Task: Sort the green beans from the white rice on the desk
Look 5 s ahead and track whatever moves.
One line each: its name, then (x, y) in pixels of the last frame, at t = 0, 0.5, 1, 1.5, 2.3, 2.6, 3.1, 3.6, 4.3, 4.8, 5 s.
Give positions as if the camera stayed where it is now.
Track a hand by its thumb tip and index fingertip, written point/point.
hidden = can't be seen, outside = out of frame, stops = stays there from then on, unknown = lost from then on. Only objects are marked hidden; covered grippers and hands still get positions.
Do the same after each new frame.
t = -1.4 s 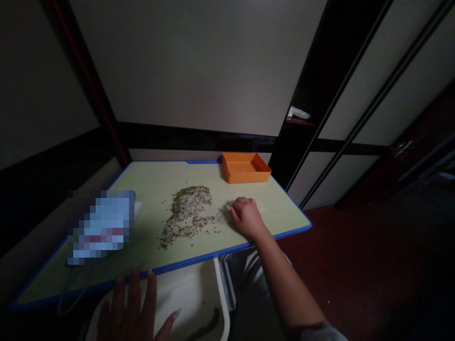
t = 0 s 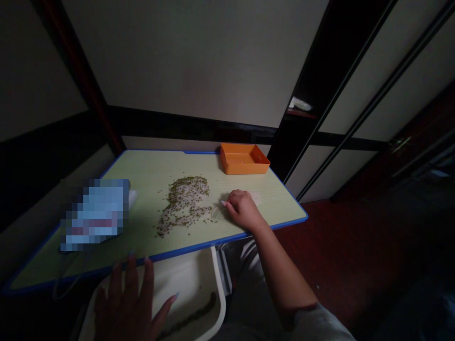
small cluster of green beans: hidden hidden (198, 232) (198, 232) (198, 232) (198, 232) (198, 232) (198, 232) (176, 249) (171, 266) hidden
right hand: (224, 203)/(227, 210) (220, 205)/(223, 211) (216, 205)/(219, 209) (210, 210)/(214, 214) (230, 214)/(229, 221) (221, 217)/(222, 224) (214, 219)/(215, 225) (203, 215)/(207, 221) (187, 223)/(193, 225) (184, 226)/(189, 230) (188, 232)/(191, 236)

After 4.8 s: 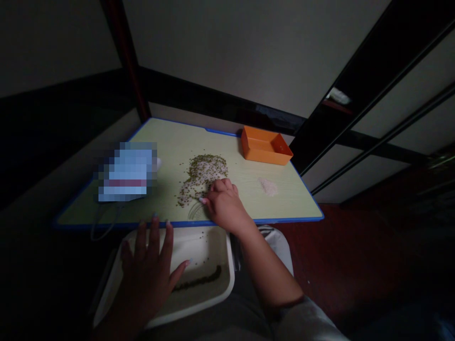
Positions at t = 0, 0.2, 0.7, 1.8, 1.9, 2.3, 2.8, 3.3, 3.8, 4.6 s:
right hand: (201, 200)/(205, 205) (205, 206)/(207, 211) (255, 186)/(253, 193) (242, 179)/(241, 186) (241, 179)/(240, 186) (244, 179)/(242, 186) (243, 181)/(242, 187) (248, 181)/(247, 186) (275, 178)/(272, 184) (230, 175)/(232, 180)

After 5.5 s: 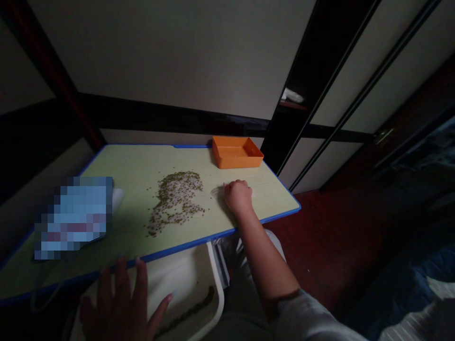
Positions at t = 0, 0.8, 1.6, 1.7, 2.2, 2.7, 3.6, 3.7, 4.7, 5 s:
right hand: (225, 184)/(227, 190) (199, 196)/(203, 202) (214, 190)/(216, 197) (226, 185)/(227, 192) (232, 190)/(233, 198) (214, 200)/(217, 207) (213, 196)/(217, 202) (212, 197)/(216, 202) (209, 193)/(213, 198) (208, 191)/(211, 196)

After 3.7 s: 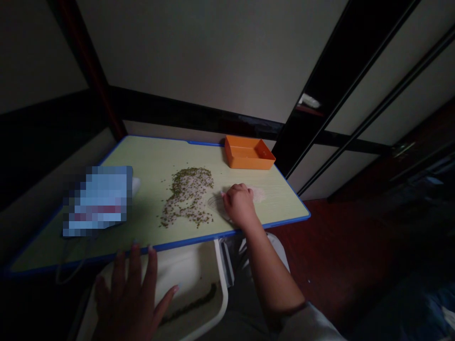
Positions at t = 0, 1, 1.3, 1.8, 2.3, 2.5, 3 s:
right hand: (223, 195)/(225, 200) (220, 190)/(222, 196) (219, 188)/(221, 194) (234, 187)/(234, 192) (242, 184)/(243, 191) (224, 187)/(226, 193) (227, 182)/(227, 187)

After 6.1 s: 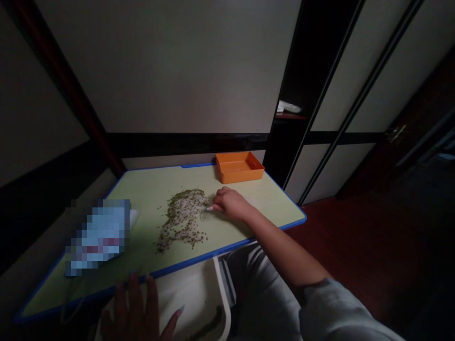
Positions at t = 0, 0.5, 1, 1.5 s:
right hand: (208, 208)/(215, 208) (188, 209)/(196, 209) (183, 221)/(194, 220) (205, 190)/(208, 198)

